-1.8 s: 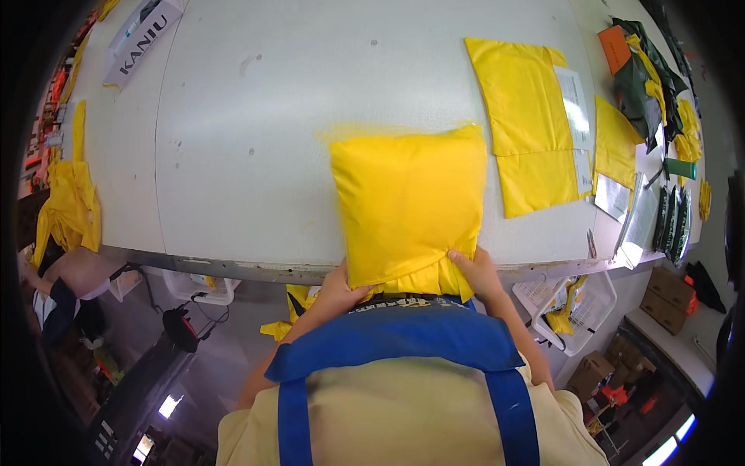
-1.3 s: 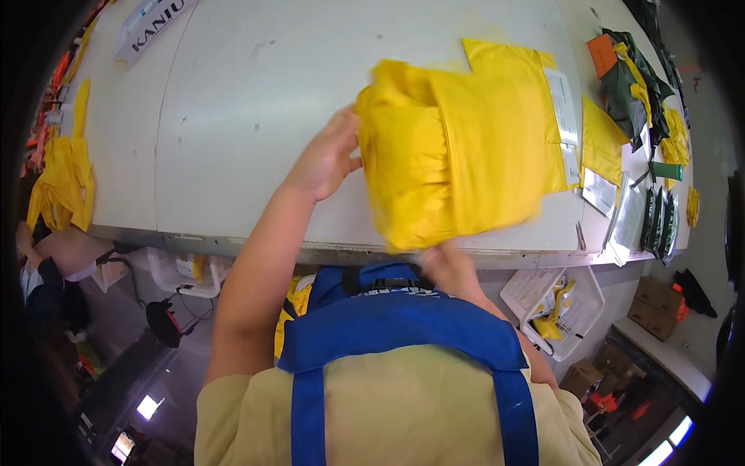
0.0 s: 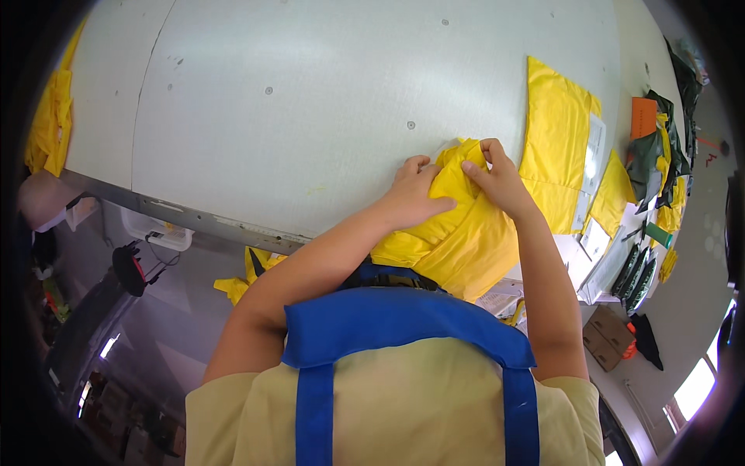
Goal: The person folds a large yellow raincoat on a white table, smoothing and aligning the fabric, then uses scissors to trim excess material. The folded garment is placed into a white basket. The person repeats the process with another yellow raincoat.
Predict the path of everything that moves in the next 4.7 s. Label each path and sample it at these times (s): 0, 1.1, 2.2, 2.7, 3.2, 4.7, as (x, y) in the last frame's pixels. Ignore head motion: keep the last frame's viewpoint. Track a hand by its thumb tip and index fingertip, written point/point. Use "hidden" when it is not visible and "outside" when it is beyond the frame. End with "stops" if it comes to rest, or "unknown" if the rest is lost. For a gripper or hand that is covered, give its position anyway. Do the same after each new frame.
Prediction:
yellow zippered pouch: (477, 242) (482, 268) (468, 271) (469, 253) (489, 238) (464, 214)
folded yellow raincoat: (421, 227) (435, 236) (431, 243) (421, 238) (430, 228) (419, 235)
left hand: (452, 202)/(436, 169) (437, 220)/(435, 216) (449, 175)/(449, 172) (416, 186)/(418, 178) (409, 196)/(409, 197) (403, 226)/(398, 224)
right hand: (465, 164)/(477, 152) (476, 211)/(475, 188) (464, 180)/(471, 175) (449, 172)/(464, 167) (399, 281)/(408, 260) (419, 256)/(413, 230)

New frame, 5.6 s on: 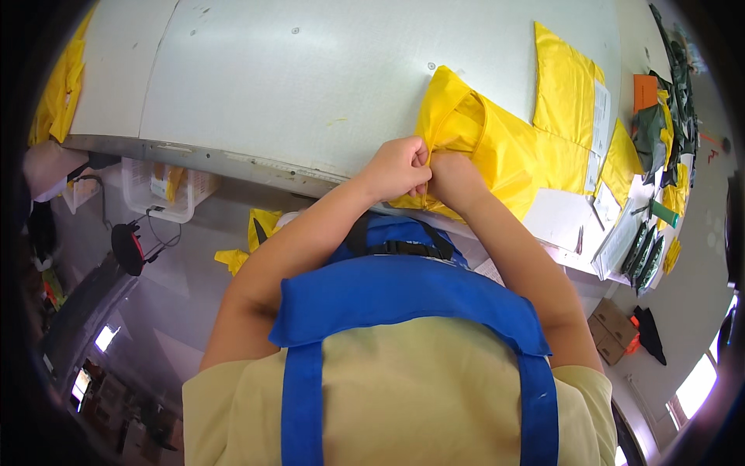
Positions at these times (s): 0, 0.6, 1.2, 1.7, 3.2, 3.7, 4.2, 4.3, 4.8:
yellow zippered pouch: (487, 146) (476, 153) (493, 159) (479, 159) (486, 168) (487, 167) (486, 168) (486, 169) (482, 178)
left hand: (430, 172)/(424, 166) (433, 123)/(428, 112) (476, 144)/(472, 134) (433, 113)/(436, 116) (453, 148)/(437, 103) (450, 143)/(434, 95) (456, 137)/(436, 97) (456, 136)/(434, 97) (460, 148)/(439, 108)
right hand: (427, 177)/(429, 177) (464, 165)/(469, 127) (433, 166)/(442, 132) (454, 171)/(458, 143) (454, 154)/(470, 134) (432, 213)/(432, 210) (428, 218)/(430, 215) (433, 212)/(436, 207) (486, 117)/(492, 117)

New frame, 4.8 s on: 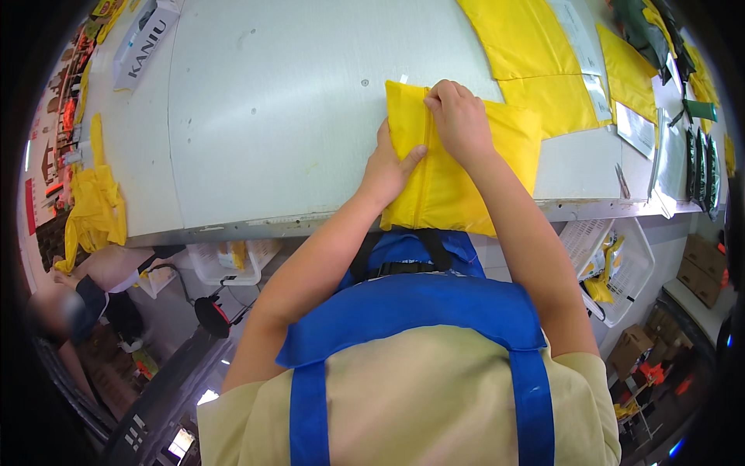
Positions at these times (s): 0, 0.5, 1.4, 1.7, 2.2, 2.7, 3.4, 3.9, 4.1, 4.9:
yellow zippered pouch: (460, 163) (599, 241) hidden hidden hidden hidden hidden hidden hidden hidden
yellow hooded raincoat: hidden hidden (400, 320) (400, 320) (400, 320) (400, 320) (357, 289) (384, 347) (372, 410) hidden
dark fabric strip: hidden hidden (332, 289) (332, 289) (329, 306) (359, 362) (359, 362) (359, 362) hidden hidden
left hand: (423, 145)/(393, 117) (557, 317)/(589, 274) (416, 285)/(414, 285) (413, 287)/(402, 287) (327, 283)/(316, 292) (385, 407)/(380, 415) (374, 320)/(368, 319) (346, 395)/(343, 385) (322, 400)/(319, 389) unknown
right hand: (430, 103)/(437, 99) (594, 271)/(620, 250) (491, 182)/(479, 170) (435, 174)/(424, 154) (428, 169)/(424, 143) (437, 167)/(431, 145) (417, 202)/(404, 183) (357, 406)/(339, 406) outside (570, 35)/(573, 8)

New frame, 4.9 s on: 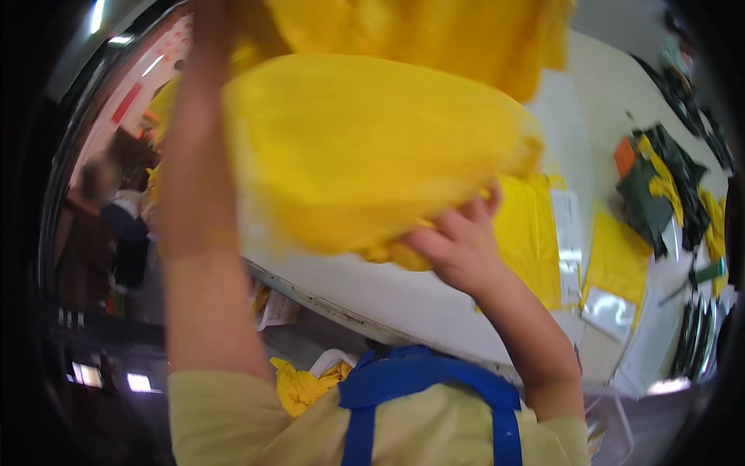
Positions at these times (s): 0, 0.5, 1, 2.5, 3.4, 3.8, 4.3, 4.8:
yellow hooded raincoat: (384, 116) (424, 144) (428, 163) (386, 184) (367, 223) (371, 233) (372, 232) (398, 240)
left hand: (222, 3)/outside (410, 241)/(401, 218) (364, 254)/(370, 241) (340, 261)/(358, 255) (320, 279)/(344, 273) (329, 299)/(348, 292) (325, 278)/(346, 272) (320, 319)/(312, 302)
right hand: (421, 235)/(402, 225) (412, 295)/(406, 268) (446, 240)/(459, 226) (284, 199)/(295, 184) (277, 326)/(257, 307) (354, 296)/(357, 289) (385, 326)/(379, 307) (460, 327)/(457, 317)

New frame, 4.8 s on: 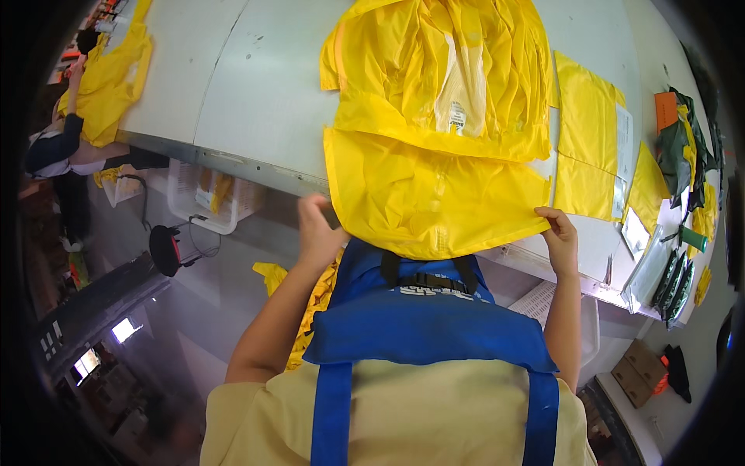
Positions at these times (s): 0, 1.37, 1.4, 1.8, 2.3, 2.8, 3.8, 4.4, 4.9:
yellow hooded raincoat: (440, 99) (449, 90) (448, 90) (454, 96) (450, 83) (445, 84) (446, 65) (447, 58) (447, 59)
left hand: (358, 217)/(340, 193) (429, 227)/(437, 203) (442, 234)/(452, 211) (438, 210)/(460, 194) (435, 136)/(439, 112) (440, 204)/(461, 173) (440, 175)/(438, 168) (452, 158)/(443, 153) (453, 158)/(453, 147)
right hand: (540, 225)/(538, 214) (458, 110)/(457, 116) (459, 107)/(456, 112) (525, 225)/(537, 223) (444, 223)/(441, 190) (475, 232)/(459, 214) (463, 193)/(464, 176) (480, 151)/(482, 139) (483, 140)/(493, 138)

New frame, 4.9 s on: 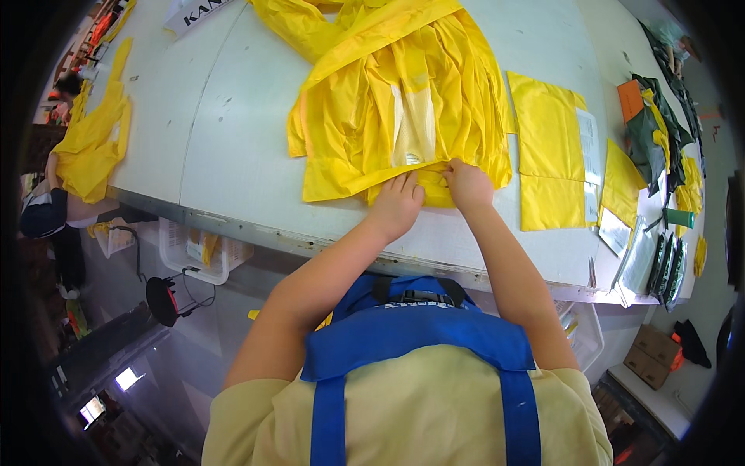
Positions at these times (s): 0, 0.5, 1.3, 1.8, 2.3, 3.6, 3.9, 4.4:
yellow hooded raincoat: (402, 103) (400, 103) (401, 98) (399, 99) (397, 94) (393, 129) (395, 129) (399, 135)
left hand: (417, 198)/(416, 188) (417, 201)/(417, 183) (421, 186)/(412, 183) (407, 185)/(399, 177) (386, 168)/(387, 163) (447, 228)/(441, 225) (441, 233)/(436, 230) (356, 220)/(350, 217)
right hand: (445, 175)/(455, 172) (450, 174)/(457, 171) (464, 195)/(461, 188) (466, 192)/(462, 186) (456, 186)/(462, 183) (459, 227)/(459, 222) (453, 235)/(455, 230) (462, 235)/(467, 232)

